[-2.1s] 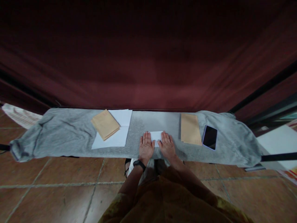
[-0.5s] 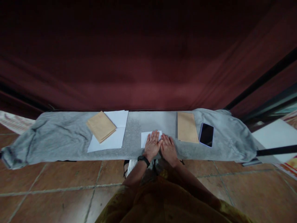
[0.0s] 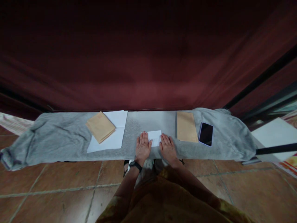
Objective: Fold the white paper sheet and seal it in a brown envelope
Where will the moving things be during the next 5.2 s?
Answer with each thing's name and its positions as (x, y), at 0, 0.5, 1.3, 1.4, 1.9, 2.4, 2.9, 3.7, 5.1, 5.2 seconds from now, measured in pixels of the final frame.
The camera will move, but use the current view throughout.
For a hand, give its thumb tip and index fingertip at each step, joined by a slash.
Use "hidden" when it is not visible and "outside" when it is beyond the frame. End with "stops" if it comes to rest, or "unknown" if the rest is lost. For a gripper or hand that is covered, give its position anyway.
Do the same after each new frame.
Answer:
left hand: (151, 141)/(147, 133) (147, 143)/(145, 135) (149, 142)/(144, 134) (149, 142)/(143, 134) (145, 146)/(140, 138) (157, 154)/(156, 144) (155, 156)/(154, 145) (156, 158)/(152, 145) (147, 143)/(145, 134) (147, 143)/(145, 134)
right hand: (161, 144)/(161, 136) (149, 140)/(149, 134) (157, 143)/(159, 134) (158, 144)/(160, 135) (160, 144)/(161, 135) (159, 144)/(160, 136) (154, 149)/(154, 140) (160, 151)/(161, 141) (151, 142)/(152, 135) (152, 141)/(154, 134)

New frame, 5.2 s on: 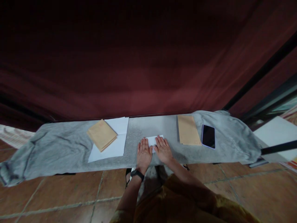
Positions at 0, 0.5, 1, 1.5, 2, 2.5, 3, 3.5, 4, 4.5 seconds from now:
left hand: (150, 148)/(147, 139) (144, 143)/(144, 139) (147, 142)/(145, 141) (149, 147)/(143, 141) (144, 149)/(145, 141) (157, 152)/(157, 141) (152, 150)/(148, 141) (153, 150)/(150, 141) (161, 157)/(162, 146) (155, 155)/(154, 146)
right hand: (155, 146)/(156, 139) (158, 147)/(161, 138) (154, 153)/(152, 143) (159, 142)/(157, 140) (164, 149)/(162, 143) (156, 149)/(154, 142) (158, 149)/(158, 140) (162, 150)/(162, 141) (164, 150)/(162, 142) (157, 149)/(156, 141)

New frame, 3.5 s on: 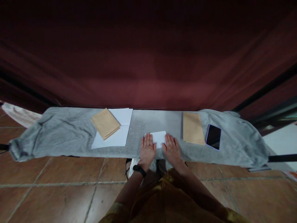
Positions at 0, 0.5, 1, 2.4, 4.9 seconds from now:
brown envelope: (105, 123) (105, 123) (105, 123) (105, 123) (138, 136)
left hand: (155, 144)/(153, 135) (163, 151)/(164, 141) (157, 149)/(156, 140) (140, 135)/(142, 134) (143, 144)/(142, 144)
right hand: (164, 145)/(165, 136) (165, 146)/(164, 137) (159, 144)/(159, 136) (150, 149)/(153, 139) (149, 141)/(145, 140)

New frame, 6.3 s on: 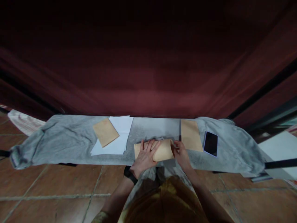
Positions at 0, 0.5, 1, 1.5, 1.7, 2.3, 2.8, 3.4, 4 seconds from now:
folded white paper sheet: (159, 139) (159, 139) (159, 139) (155, 148) (154, 149) (153, 150) (152, 150) (158, 144) hidden
brown envelope: (154, 151) (155, 156) (147, 154) (122, 165) (121, 165) (122, 165) (124, 163) (125, 160) (130, 158)
left hand: (158, 161)/(160, 142) (159, 167)/(165, 149) (153, 164)/(155, 145) (126, 173)/(124, 155) (126, 173)/(125, 155) (127, 173)/(126, 154) (129, 171)/(130, 152) (128, 167)/(133, 149) (134, 167)/(134, 147)
right hand: (174, 147)/(173, 144) (168, 155)/(166, 153) (172, 147)/(168, 146) (146, 162)/(152, 149) (148, 159)/(151, 149) (156, 158)/(152, 151) (161, 155)/(153, 151) (170, 143)/(168, 142) unknown

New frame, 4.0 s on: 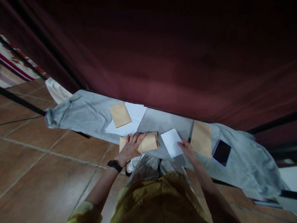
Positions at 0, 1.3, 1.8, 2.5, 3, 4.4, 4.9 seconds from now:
folded white paper sheet: hidden (170, 149) (171, 146) (173, 143) hidden hidden hidden
brown envelope: (139, 143) (146, 143) (151, 143) (156, 141) (157, 141) (159, 134) (159, 131)
left hand: (140, 152)/(144, 135) (144, 154)/(153, 136) (151, 155)/(158, 135) (155, 152)/(162, 135) (156, 151)/(163, 135) (144, 133)/(138, 130) (158, 136)/(154, 133)

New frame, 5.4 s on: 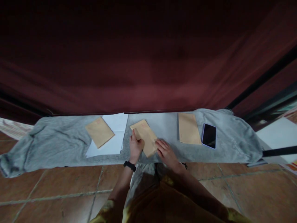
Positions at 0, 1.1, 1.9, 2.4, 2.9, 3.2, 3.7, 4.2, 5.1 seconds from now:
brown envelope: (145, 138) (146, 136) (146, 139) (149, 132) (150, 136) (151, 137) (151, 138) (151, 138) (150, 136)
left hand: (143, 139)/(136, 130) (150, 153)/(153, 146) (147, 153)/(141, 143) (155, 141)/(153, 133) (156, 145)/(156, 139) (155, 138)/(155, 132) (155, 130)/(153, 123) (156, 132)/(156, 125) (160, 149)/(163, 141)
right hand: (159, 151)/(155, 144) (157, 146)/(154, 146) (155, 157)/(153, 146) (158, 144)/(156, 144) (155, 149)/(155, 151) (157, 149)/(155, 155) (159, 156)/(156, 146) (164, 150)/(155, 148) (165, 156)/(160, 149)

